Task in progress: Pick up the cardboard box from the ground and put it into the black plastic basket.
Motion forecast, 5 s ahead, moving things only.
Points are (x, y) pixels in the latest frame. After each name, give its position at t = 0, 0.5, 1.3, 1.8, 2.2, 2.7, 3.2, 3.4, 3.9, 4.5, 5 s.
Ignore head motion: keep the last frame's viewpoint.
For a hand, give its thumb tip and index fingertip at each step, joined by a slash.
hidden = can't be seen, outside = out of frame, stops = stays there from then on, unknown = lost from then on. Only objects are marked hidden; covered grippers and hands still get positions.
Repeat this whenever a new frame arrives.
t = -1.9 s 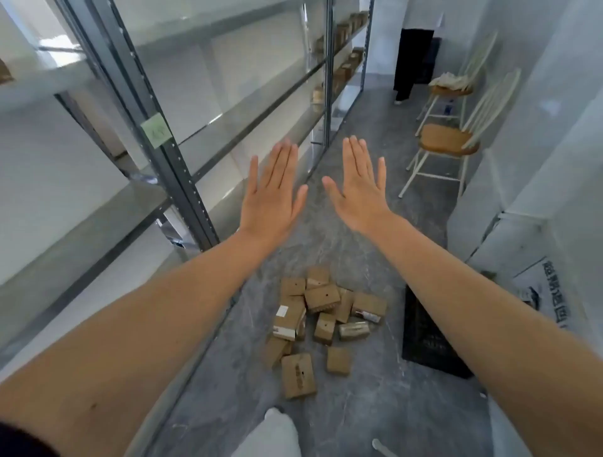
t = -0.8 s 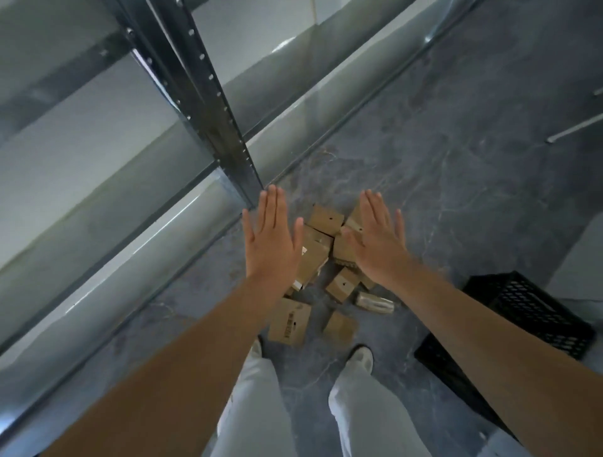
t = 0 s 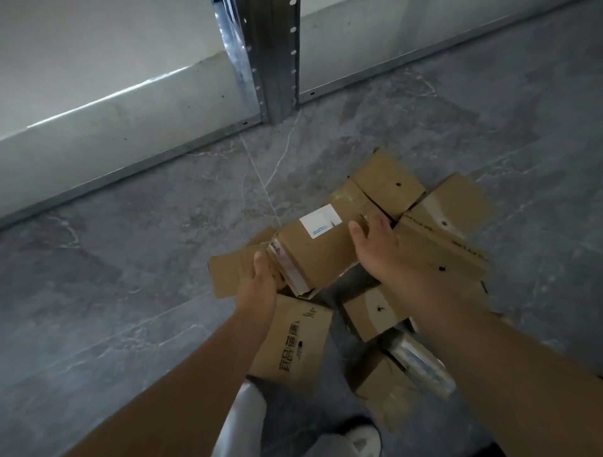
cardboard box with white label and purple-marked tape: (318, 245) (296, 186) hidden hidden hidden hidden hidden hidden hidden hidden outside
left hand: (263, 252)/(279, 263) (202, 167)/(243, 197) unknown
right hand: (353, 221)/(371, 209) (335, 96)/(343, 126) unknown

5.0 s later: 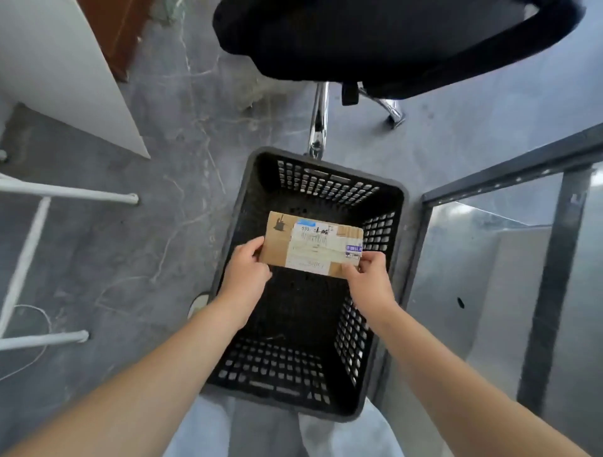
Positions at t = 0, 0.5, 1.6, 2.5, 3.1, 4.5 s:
cardboard box with white label and purple-marked tape: (312, 245) (309, 211) (292, 196) (301, 195) stops
left hand: (263, 273)/(263, 238) (286, 237)/(273, 211) (297, 227)/(284, 200) unknown
right hand: (350, 260)/(360, 255) (330, 228)/(336, 221) (302, 218)/(312, 196) unknown

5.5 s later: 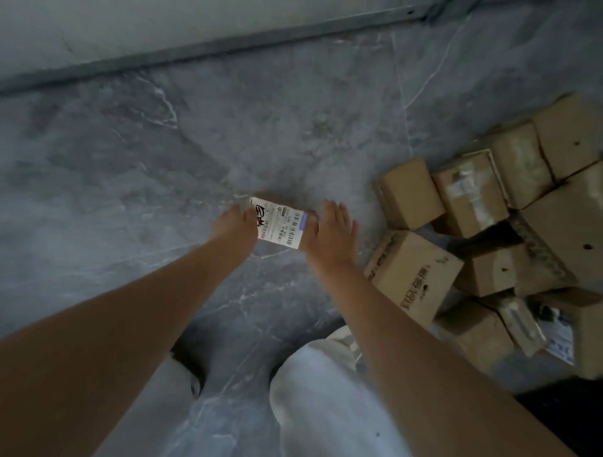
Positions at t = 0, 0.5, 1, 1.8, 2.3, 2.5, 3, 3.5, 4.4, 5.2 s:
small narrow cardboard box with handwritten label: (281, 222) (219, 144) hidden hidden hidden hidden hidden outside outside hidden
left hand: (249, 209)/(242, 217) (151, 219)/(195, 166) unknown
right hand: (316, 215)/(327, 199) (274, 126)/(282, 134) unknown

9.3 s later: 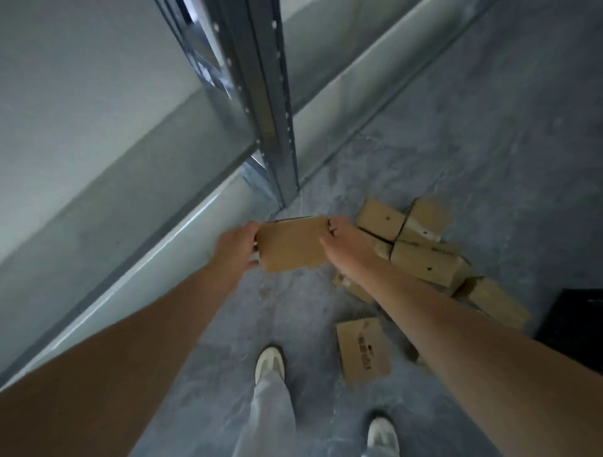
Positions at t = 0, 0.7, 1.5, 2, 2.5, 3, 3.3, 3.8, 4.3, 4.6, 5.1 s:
cardboard box with yellow-cornered label: (293, 243) hidden hidden hidden outside outside outside outside hidden hidden hidden

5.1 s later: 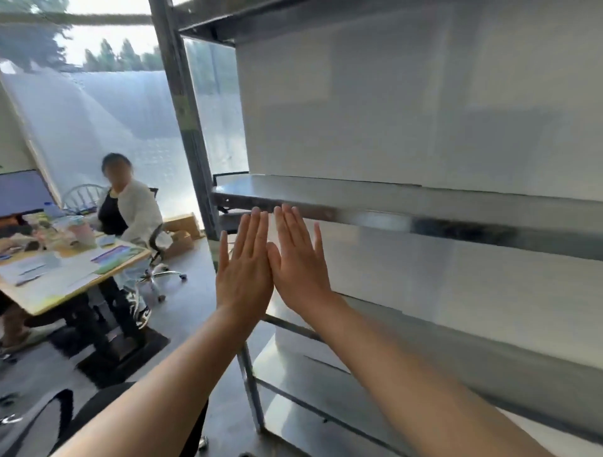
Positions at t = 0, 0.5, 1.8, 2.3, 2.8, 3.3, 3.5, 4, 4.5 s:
left hand: (264, 250)/(259, 218) outside unknown
right hand: (269, 242)/(279, 210) outside unknown

